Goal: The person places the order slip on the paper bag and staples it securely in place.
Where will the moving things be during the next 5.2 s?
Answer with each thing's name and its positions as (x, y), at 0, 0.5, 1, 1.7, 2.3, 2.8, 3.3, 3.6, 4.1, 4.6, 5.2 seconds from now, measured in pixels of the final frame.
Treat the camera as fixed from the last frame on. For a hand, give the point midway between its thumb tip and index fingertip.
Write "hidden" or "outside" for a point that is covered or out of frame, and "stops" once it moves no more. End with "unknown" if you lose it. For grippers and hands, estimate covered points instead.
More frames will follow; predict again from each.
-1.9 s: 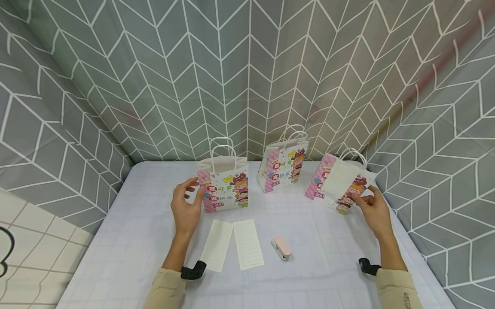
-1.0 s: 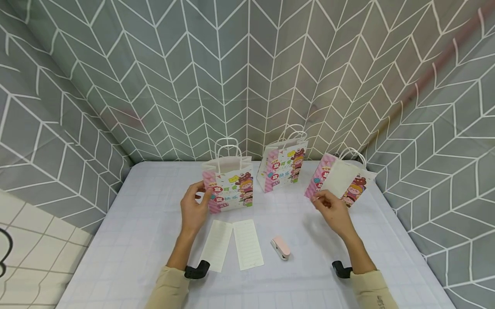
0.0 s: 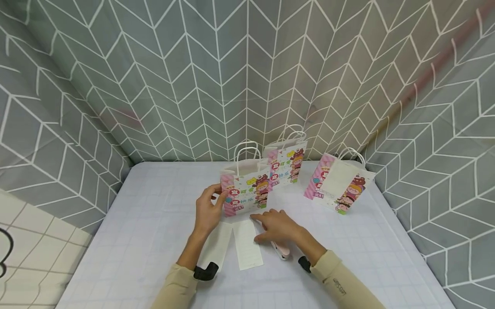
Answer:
white and pink cartoon paper bag: (246, 188) (249, 189) (250, 189) (251, 190) (254, 197) (258, 200) (258, 199) (260, 201) (262, 203) stops
white paper order slip: (247, 244) (248, 245) (249, 248) (255, 221) (262, 205) (265, 206) stops
left hand: (224, 190) (228, 191) (229, 192) (230, 193) (232, 197) (237, 197) (246, 181) (253, 182) (254, 183) (254, 186) (255, 188)
right hand: (251, 231) (250, 235) (250, 239) (262, 221) (271, 207) (273, 208) (272, 207) (273, 207) (274, 204) (282, 185) (277, 189)

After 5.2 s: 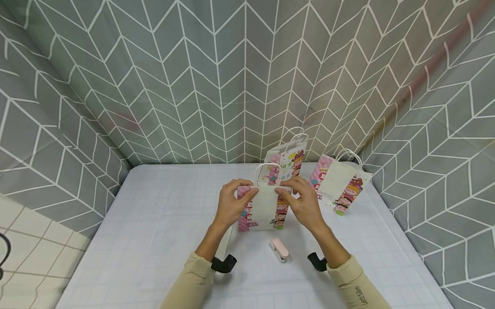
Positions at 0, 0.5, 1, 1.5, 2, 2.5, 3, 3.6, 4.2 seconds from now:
right hand: (276, 190) (277, 190) (277, 190) (277, 190) (296, 197) (278, 237) (277, 246) (282, 250) (282, 248)

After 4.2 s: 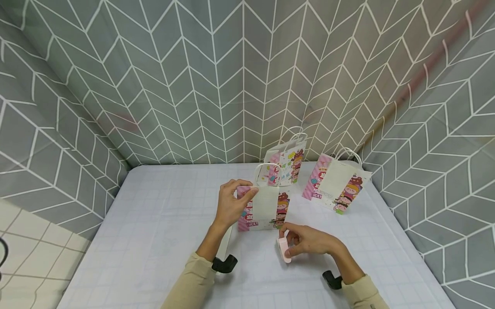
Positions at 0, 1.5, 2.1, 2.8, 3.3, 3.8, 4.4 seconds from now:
small pink stapler: (284, 250) (296, 203) (305, 179) (280, 171) (276, 173) (270, 178) (265, 182)
right hand: (282, 248) (298, 202) (306, 177) (281, 170) (277, 172) (270, 179) (264, 185)

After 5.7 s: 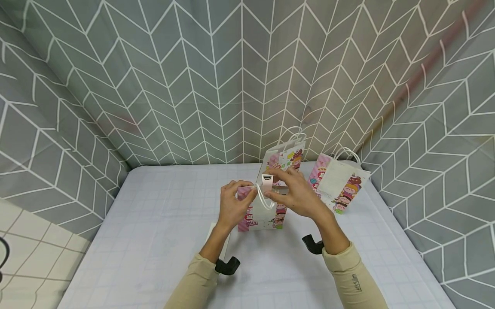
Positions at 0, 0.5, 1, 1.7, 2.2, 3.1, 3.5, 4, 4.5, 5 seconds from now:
right hand: (264, 185) (263, 185) (263, 184) (263, 185) (263, 187) (262, 190) (263, 195) stops

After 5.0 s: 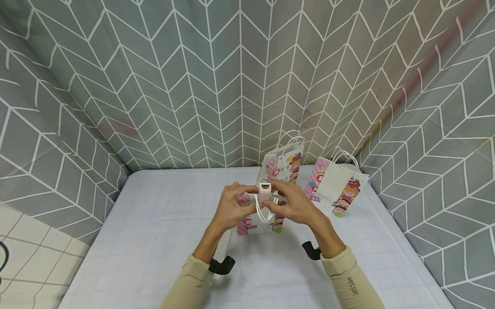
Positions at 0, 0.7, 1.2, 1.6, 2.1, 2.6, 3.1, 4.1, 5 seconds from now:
small pink stapler: (265, 192) (265, 194) (265, 195) (265, 193) (264, 194) (265, 193) (265, 193) (273, 186) (289, 182)
left hand: (260, 200) (261, 202) (260, 203) (260, 202) (260, 201) (261, 201) (260, 201) (255, 197) (249, 203)
right hand: (262, 198) (262, 200) (263, 202) (262, 201) (263, 202) (262, 201) (262, 201) (273, 195) (287, 188)

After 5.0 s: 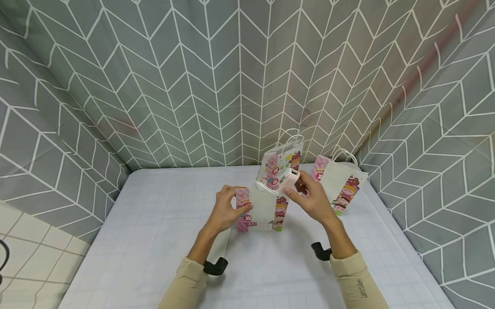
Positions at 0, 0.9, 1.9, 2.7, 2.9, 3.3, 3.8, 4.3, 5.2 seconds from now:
white and pink cartoon paper bag: (261, 209) (251, 204) (235, 195) (225, 192) (222, 191) (216, 189) (210, 186) (206, 185) (202, 186)
white paper order slip: (263, 205) (252, 199) (235, 190) (226, 187) (223, 186) (217, 184) (210, 181) (206, 180) (202, 181)
small pink stapler: (288, 181) (297, 189) (297, 207) (299, 220) (300, 223) (301, 226) (305, 225) (308, 226) (310, 225)
left hand: (249, 202) (233, 199) (215, 192) (204, 189) (200, 188) (194, 187) (185, 188) (181, 189) (177, 189)
right hand: (286, 186) (295, 195) (296, 214) (298, 221) (299, 223) (301, 224) (306, 223) (309, 223) (311, 223)

